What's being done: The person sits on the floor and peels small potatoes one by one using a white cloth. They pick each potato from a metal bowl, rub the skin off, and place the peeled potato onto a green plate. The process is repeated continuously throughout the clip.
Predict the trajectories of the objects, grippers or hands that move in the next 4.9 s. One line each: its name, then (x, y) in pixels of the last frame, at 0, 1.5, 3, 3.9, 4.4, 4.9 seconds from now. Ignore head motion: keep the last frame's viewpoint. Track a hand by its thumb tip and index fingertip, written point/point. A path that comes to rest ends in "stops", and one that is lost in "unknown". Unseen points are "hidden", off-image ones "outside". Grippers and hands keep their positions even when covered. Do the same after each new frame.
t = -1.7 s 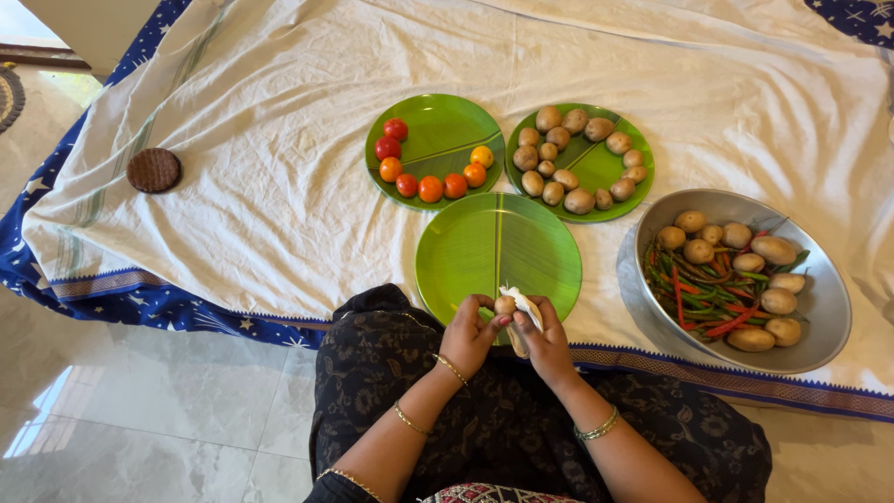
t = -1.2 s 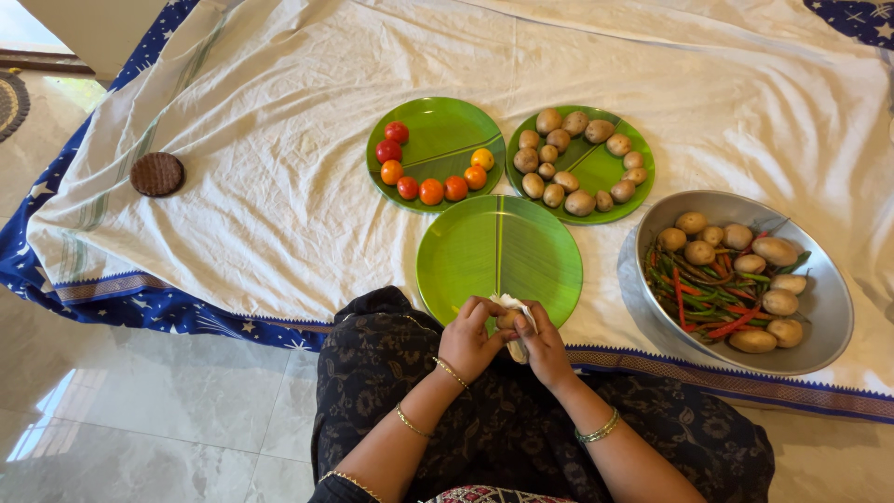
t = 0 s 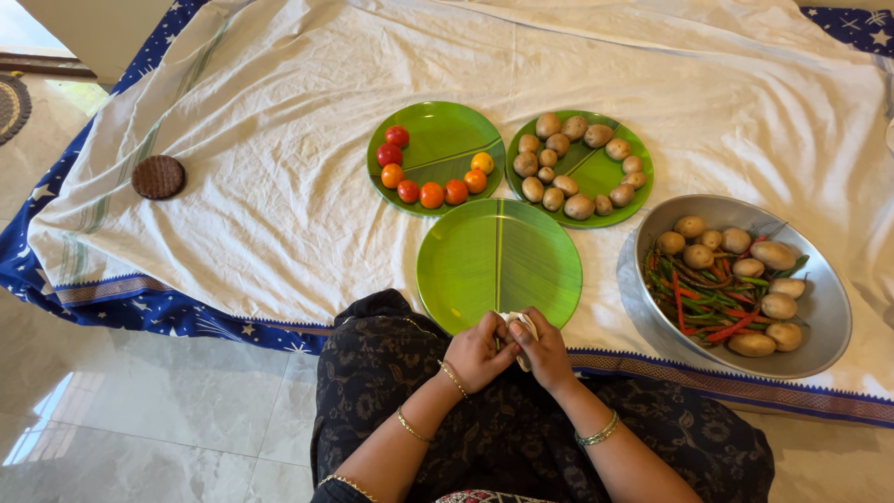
white wiping cloth: (522, 330) (518, 322) (512, 323) (512, 313) stops
left hand: (517, 349)/(500, 332) (516, 345)/(509, 307) (490, 306)/(502, 303) (496, 312)/(501, 300) (511, 320)/(503, 325) (501, 313)/(510, 317)
right hand: (516, 325)/(512, 325) (520, 325)/(511, 308) (499, 335)/(503, 313) (501, 334)/(510, 301) (513, 322)/(509, 306) (504, 327)/(506, 303)

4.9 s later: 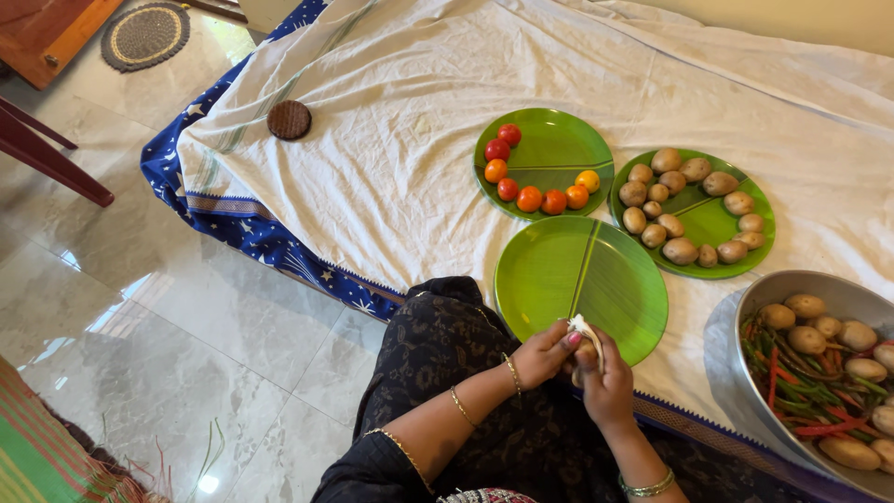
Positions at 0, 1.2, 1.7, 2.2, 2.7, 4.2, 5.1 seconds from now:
white wiping cloth: (585, 338) (468, 300) (495, 422) (480, 436) (538, 343) (718, 207) (817, 353)
small potato: hidden (445, 327) (477, 454) (467, 486) hidden (699, 211) (715, 225)
left hand: (575, 335)/(582, 342) (445, 336)/(441, 300) (502, 443)/(492, 401) (478, 484)/outside (512, 348)/(534, 346) (538, 285)/(514, 252) (538, 296)/(508, 256)
right hand: (577, 350)/(584, 326) (459, 331)/(467, 295) (489, 480)/(516, 416) (498, 453)/(499, 420) (518, 368)/(544, 333) (717, 201)/(727, 209) (812, 367)/(838, 346)

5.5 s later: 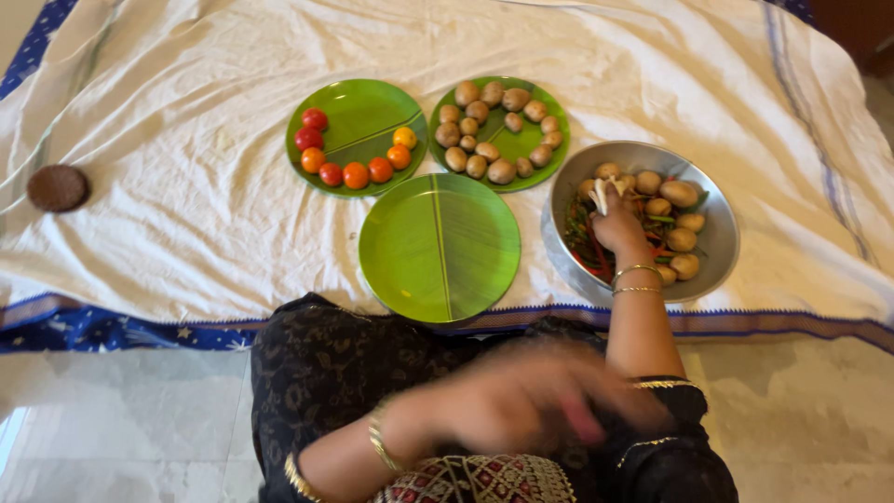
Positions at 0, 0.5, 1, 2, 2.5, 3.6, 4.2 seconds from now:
white wiping cloth: (605, 194) (608, 194) (618, 193) (617, 187) (560, 233) (479, 263) (475, 264)
round potato: hidden hidden hidden (607, 195) (546, 238) (465, 279) (458, 275)
left hand: (545, 380)/(569, 360) (616, 420)/(647, 416) (632, 436)/(664, 438) (341, 290)/(355, 292) (404, 270)/(409, 264) (464, 297)/(466, 288) (458, 292)/(459, 278)
right hand: (594, 214)/(612, 182) (597, 211)/(619, 185) (605, 208)/(627, 187) (592, 195)/(623, 177) (538, 235)/(553, 214) (478, 261)/(471, 256) (466, 263)/(467, 256)

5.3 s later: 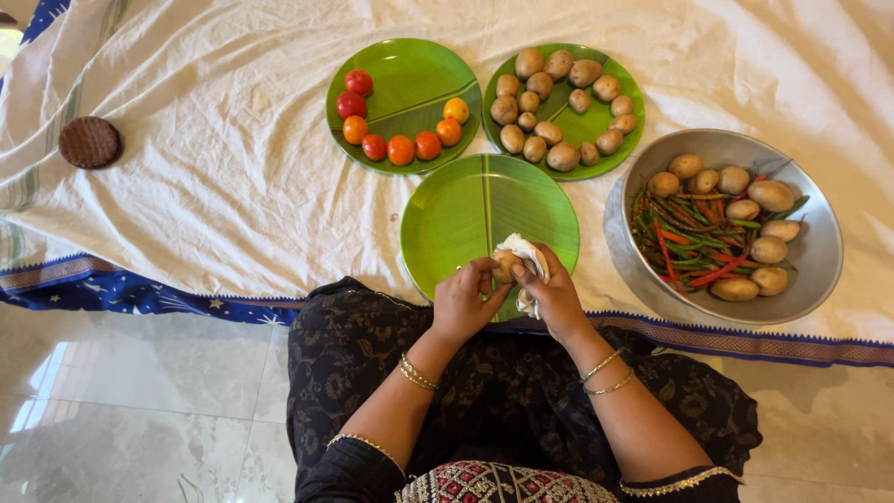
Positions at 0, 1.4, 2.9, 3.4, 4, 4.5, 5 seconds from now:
white wiping cloth: (527, 263) (552, 253) (550, 252) (551, 254) (536, 265) (527, 271) (527, 297)
round potato: (506, 265) (527, 252) (524, 254) (528, 255) (512, 269) (504, 279) (515, 288)
left hand: (509, 285)/(493, 264) (360, 220)/(348, 224) (520, 298)/(513, 267) (493, 273)/(514, 263) (495, 276)/(500, 280) (512, 295)/(491, 265) (521, 315)/(511, 272)
right hand: (518, 266)/(514, 249) (551, 254)/(527, 235) (535, 261)/(536, 238) (533, 266)/(542, 241) (523, 276)/(522, 253) (519, 271)/(514, 263) (524, 265)/(509, 286)

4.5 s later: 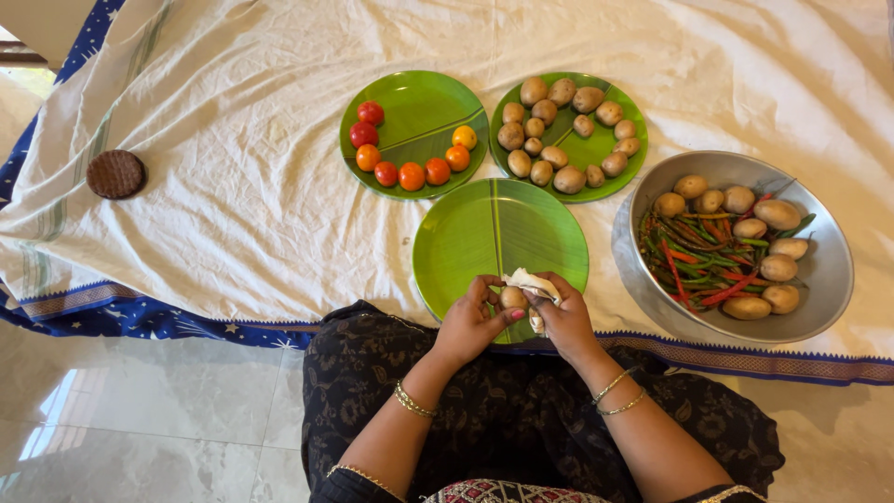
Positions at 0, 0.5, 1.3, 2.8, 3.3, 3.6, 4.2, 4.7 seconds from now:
white wiping cloth: (535, 289) (536, 315) (530, 316) (537, 323) (535, 319) (535, 324) (547, 304) (548, 304)
round potato: (513, 298) (524, 306) (514, 306) (527, 314) (520, 317) (521, 320) (537, 306) (543, 308)
left hand: (521, 312)/(499, 284) (530, 333)/(519, 290) (509, 307)/(518, 285) (530, 322)/(530, 294) (512, 307)/(523, 292) (511, 302)/(521, 290) (538, 329)/(531, 299) (539, 325)/(529, 294)
right hand: (527, 289)/(522, 282) (532, 283)/(518, 304) (516, 302)/(507, 310) (538, 314)/(523, 301) (525, 318)/(518, 303) (522, 326)/(518, 301) (550, 306)/(533, 291) (551, 306)/(532, 290)

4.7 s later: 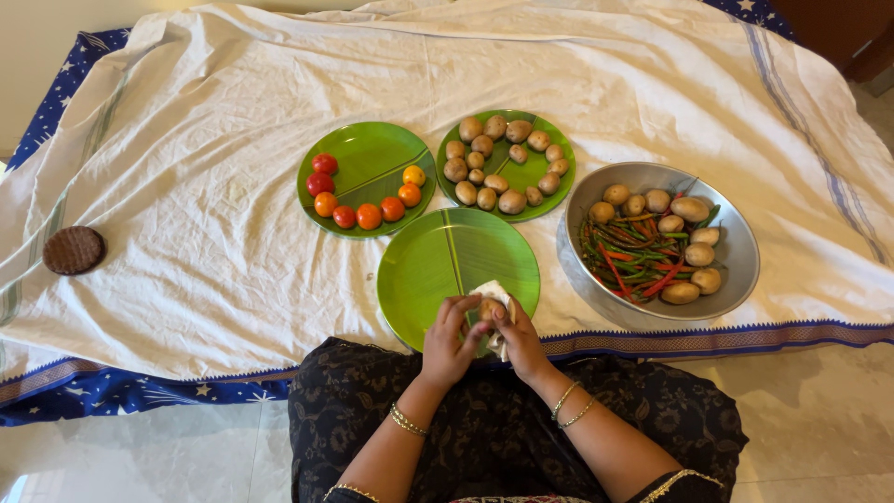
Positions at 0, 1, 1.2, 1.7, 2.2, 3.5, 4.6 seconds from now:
round potato: (492, 310) (492, 317) (490, 320) (480, 325) (482, 318) (477, 313) (482, 304)
left hand: (488, 324)/(476, 299) (492, 332)/(485, 307) (494, 336)/(486, 308) (491, 334)/(484, 308) (473, 316)/(479, 295) (471, 316)/(474, 291) (483, 324)/(470, 292)
right hand: (499, 307)/(483, 297) (498, 315)/(482, 311) (504, 311)/(485, 324) (496, 309)/(485, 322) (490, 318)/(483, 310) (497, 314)/(486, 313) (493, 312)/(481, 305)

